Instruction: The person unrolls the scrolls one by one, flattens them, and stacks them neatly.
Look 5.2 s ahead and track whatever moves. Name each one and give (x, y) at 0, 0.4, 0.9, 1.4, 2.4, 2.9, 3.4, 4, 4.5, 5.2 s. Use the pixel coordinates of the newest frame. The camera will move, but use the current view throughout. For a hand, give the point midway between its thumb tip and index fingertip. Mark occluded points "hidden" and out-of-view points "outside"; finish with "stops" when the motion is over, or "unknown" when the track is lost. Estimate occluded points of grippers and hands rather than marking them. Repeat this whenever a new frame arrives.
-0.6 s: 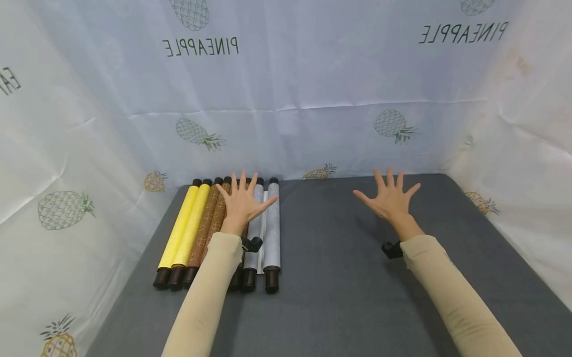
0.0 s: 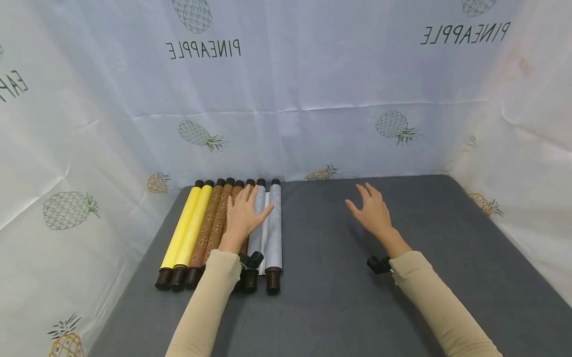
gray scroll: (266, 232) (266, 232) (266, 231) (268, 231) (273, 231) (290, 229) (313, 228) (333, 227) stops
left hand: (263, 195) (259, 211) (255, 225) (258, 231) (262, 244) (281, 243) (304, 241) (326, 239) stops
right hand: (355, 194) (330, 215) (297, 238) (280, 250) (281, 253) (301, 253) (326, 250) (348, 247) (346, 247) (352, 240)

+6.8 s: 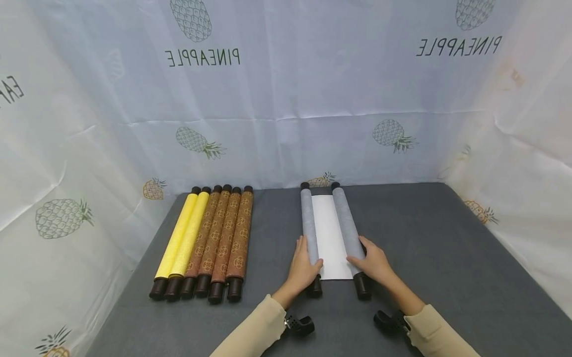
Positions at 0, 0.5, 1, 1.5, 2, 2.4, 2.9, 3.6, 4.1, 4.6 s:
left hand: (313, 250) (311, 252) (307, 252) (304, 252) (301, 252) (300, 253) (298, 255) (293, 253) stops
right hand: (357, 250) (360, 252) (364, 251) (368, 251) (371, 250) (371, 251) (376, 254) (384, 252) (388, 250) (394, 250)

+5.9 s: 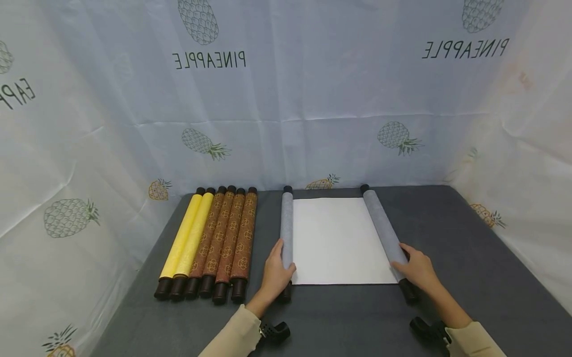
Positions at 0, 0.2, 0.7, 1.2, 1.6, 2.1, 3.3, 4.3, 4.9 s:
left hand: (287, 255) (286, 255) (283, 254) (280, 253) (278, 252) (278, 252) (276, 252) (272, 252) (270, 252)
right hand: (401, 256) (403, 256) (406, 254) (409, 253) (413, 253) (412, 255) (422, 254) (427, 253) (430, 252)

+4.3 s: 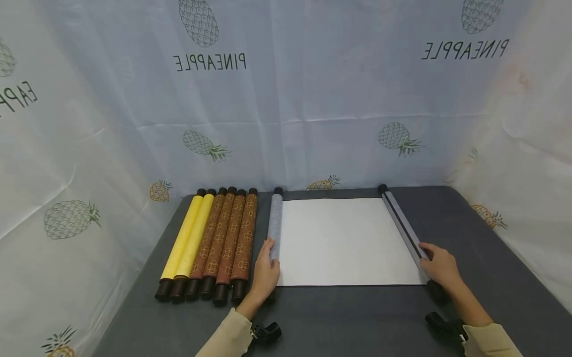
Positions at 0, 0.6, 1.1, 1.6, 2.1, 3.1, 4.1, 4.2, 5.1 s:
gray scroll: (341, 240) (341, 240) (342, 241) (343, 240) (345, 240) (351, 240) (353, 241) stops
right hand: (428, 254) (430, 253) (430, 254) (433, 256) (437, 257) (450, 256) (459, 257) (460, 256) (466, 257)

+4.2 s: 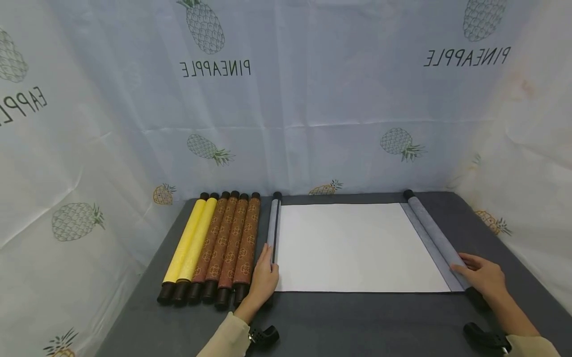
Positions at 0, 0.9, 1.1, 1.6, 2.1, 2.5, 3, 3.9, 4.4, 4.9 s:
left hand: (272, 258) (273, 260) (272, 259) (271, 259) (269, 257) (269, 257) (271, 257) (247, 250) (227, 245) (232, 247)
right hand: (463, 262) (470, 262) (472, 264) (477, 264) (477, 265) (477, 266) (472, 257) (336, 258) (265, 267) (244, 270)

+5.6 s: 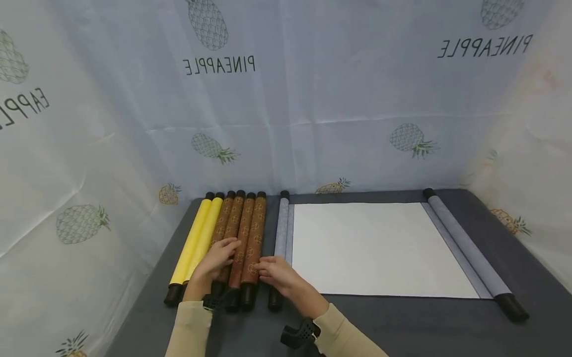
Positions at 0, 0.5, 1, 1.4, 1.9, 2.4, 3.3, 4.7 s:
brown patterned scroll: (248, 245) (250, 244) (255, 242) (256, 244) (274, 217) (313, 204) (318, 203) (323, 201)
left hand: (237, 243) (241, 244) (241, 244) (246, 254) (264, 230) (306, 217) (312, 216) (313, 210)
right hand: (255, 266) (259, 262) (263, 256) (263, 264) (286, 245) (325, 235) (327, 230) (332, 226)

